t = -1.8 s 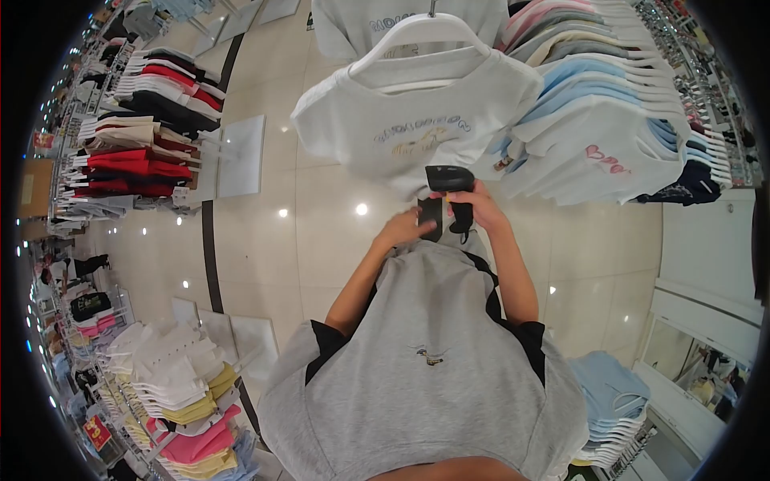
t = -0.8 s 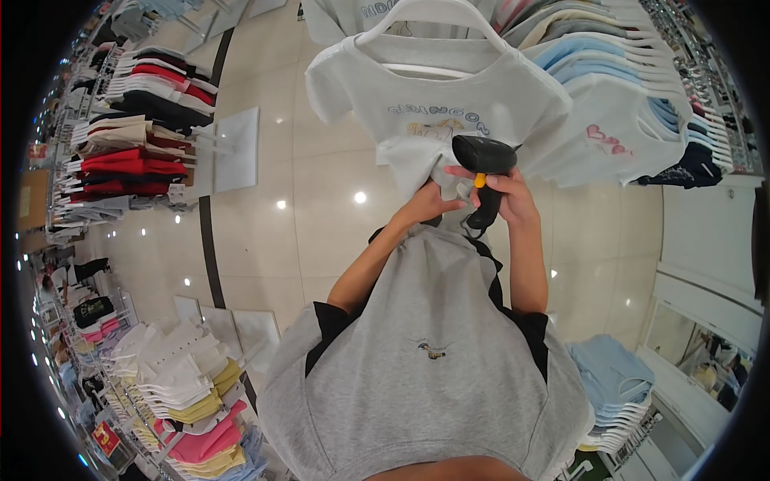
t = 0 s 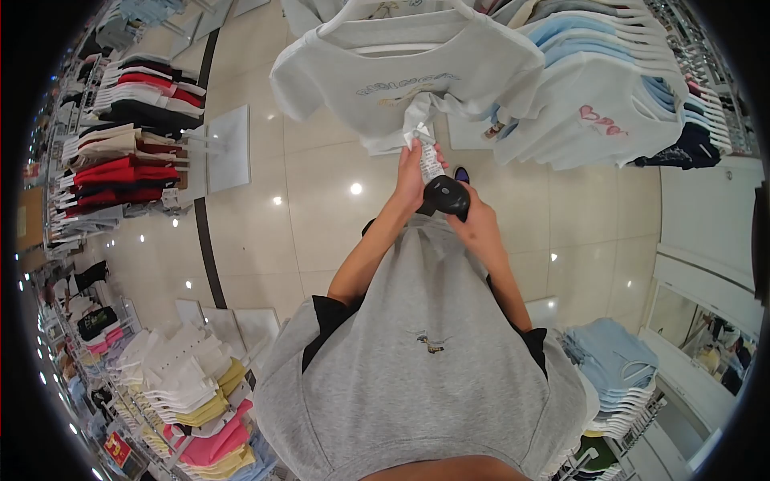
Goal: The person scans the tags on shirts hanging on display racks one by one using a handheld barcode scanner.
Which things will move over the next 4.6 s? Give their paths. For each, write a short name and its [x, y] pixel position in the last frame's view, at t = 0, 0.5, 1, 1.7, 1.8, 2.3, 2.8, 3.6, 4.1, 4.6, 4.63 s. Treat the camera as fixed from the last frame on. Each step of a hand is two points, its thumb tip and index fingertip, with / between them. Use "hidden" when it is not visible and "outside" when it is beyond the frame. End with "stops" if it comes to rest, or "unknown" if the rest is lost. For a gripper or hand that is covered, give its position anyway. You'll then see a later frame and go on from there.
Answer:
black handheld barcode scanner: [446, 197] [453, 196] [467, 194] [506, 198] [506, 198] [460, 196] [445, 194] [443, 190] [425, 157] [455, 139] [458, 141]
pale gray T-shirt with blue lettering on hanger: [409, 82] [409, 83] [454, 65] [634, 130] [621, 116] [592, 114] stops
pale gray T-shirt with blue lettering on hanger: [379, 10] [379, 10] [379, 10] [379, 10] [379, 10] [379, 10] [381, 6] [401, 141] [398, 96] [425, 95] [427, 95]
left hand: [415, 140]/[428, 142] [453, 126]/[452, 102] [584, 55]/[588, 48] [696, 85]/[694, 83] [688, 81]/[686, 83] outside outside [436, 181]/[412, 178] [396, 172]/[387, 162] [419, 126]/[419, 121] [420, 124]/[420, 119]
right hand: [450, 214]/[459, 184] [455, 212]/[470, 184] [467, 211]/[485, 184] [501, 217]/[523, 196] [502, 215]/[523, 194] [466, 215]/[479, 184] [452, 213]/[462, 180] [437, 199]/[443, 171] [428, 173]/[424, 166] [451, 164]/[450, 151] [455, 165]/[457, 151]

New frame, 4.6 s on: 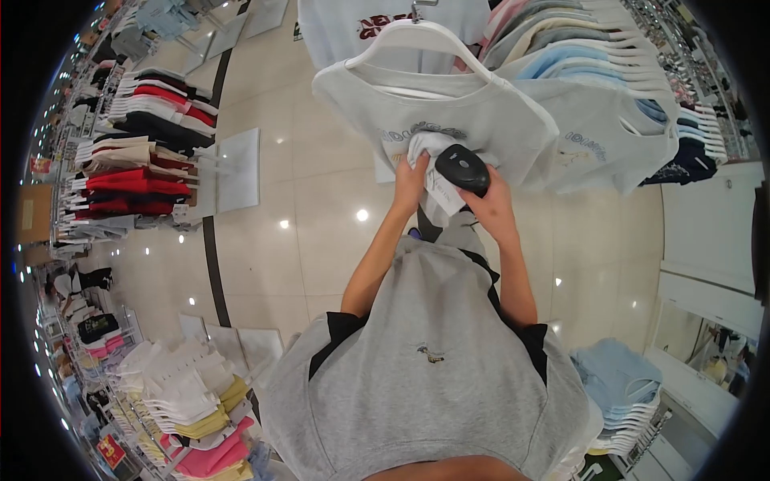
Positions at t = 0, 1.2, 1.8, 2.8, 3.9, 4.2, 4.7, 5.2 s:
black handheld barcode scanner: [462, 171] [445, 207] [438, 212] [473, 228] hidden hidden [503, 239] [477, 228]
pale gray T-shirt with blue lettering on hanger: [433, 125] [402, 130] [406, 124] [524, 145] [610, 148] [607, 154] [592, 140] [589, 145]
left hand: [426, 154]/[426, 149] [431, 149]/[408, 151] [434, 153]/[410, 148] [546, 183]/[535, 181] [656, 147]/[659, 163] [639, 146]/[645, 160] [628, 127]/[632, 135] [421, 26]/[413, 10]
right hand: [459, 193]/[460, 180] [448, 225]/[458, 204] [443, 231]/[452, 211] [472, 241]/[484, 229] [499, 247]/[510, 237] [503, 245]/[514, 234] [499, 248]/[509, 240] [480, 242]/[489, 233]

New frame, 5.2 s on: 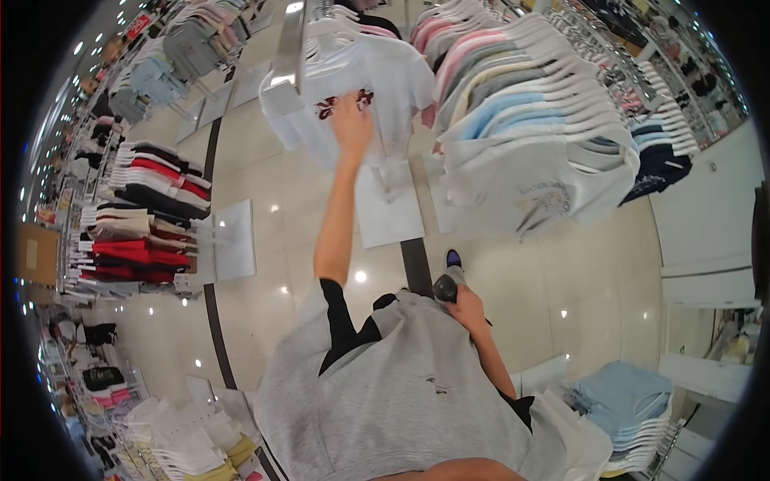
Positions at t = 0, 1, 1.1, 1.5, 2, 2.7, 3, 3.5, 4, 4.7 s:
black handheld barcode scanner: [445, 289] [416, 260] [408, 261] [403, 267] [411, 293] [410, 290] [403, 293] [403, 285] [428, 223] [428, 239]
white 'Never Give Up' T-shirt on hanger: [345, 103] [366, 256] [361, 251] [375, 202] [376, 203] [355, 225] [347, 219] [351, 228] [362, 213] [386, 227]
left hand: [365, 107]/[356, 93] [379, 283]/[365, 286] [366, 277]/[354, 274] [398, 280]/[391, 259] [381, 232]/[391, 229] [356, 207]/[347, 190] [358, 224]/[347, 217] [374, 248]/[366, 239] [326, 224]/[304, 216] [389, 278]/[385, 264]
right hand: [449, 302]/[457, 292] [407, 272]/[404, 246] [403, 275]/[400, 248] [404, 285]/[399, 273] [416, 309]/[420, 288] [415, 307]/[418, 289] [410, 310]/[413, 290] [410, 297]/[411, 272] [427, 237]/[427, 225] [425, 254]/[426, 236]

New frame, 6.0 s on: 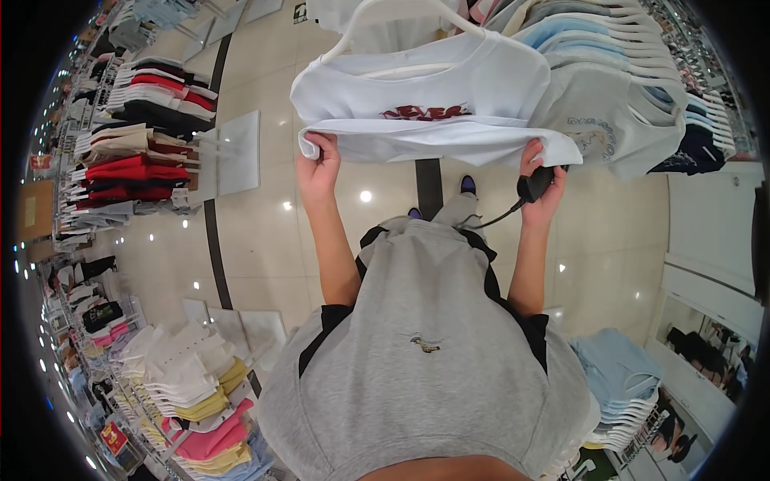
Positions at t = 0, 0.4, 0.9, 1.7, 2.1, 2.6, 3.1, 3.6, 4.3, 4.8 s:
black handheld barcode scanner: [537, 183] [534, 193] [518, 162] [506, 168] [513, 177] [616, 145] [679, 122] [690, 113] [340, 50] [433, 118]
pale gray T-shirt with blue lettering on hanger: [596, 124] [596, 124] [596, 124] [596, 124] [596, 124] [596, 124] [592, 126] [592, 115] [406, 98] [352, 91]
white 'Never Give Up' T-shirt on hanger: [427, 112] [420, 114] [404, 119] [389, 14] outside stops
left hand: [307, 131]/[312, 122] [299, 155]/[304, 150] [322, 115]/[257, 107] outside outside [394, 211]/[393, 211] [395, 196]/[397, 196] [377, 213]/[378, 215] [375, 218]/[374, 221] [373, 217]/[371, 218]
right hand: [561, 168]/[539, 138] [557, 174]/[535, 158] [510, 174]/[515, 172] [496, 181]/[500, 181] [504, 192]/[505, 187] [606, 140]/[616, 122] [675, 110]/[677, 93] [692, 107]/[693, 79] [337, 81]/[333, 36] [430, 134]/[435, 111]

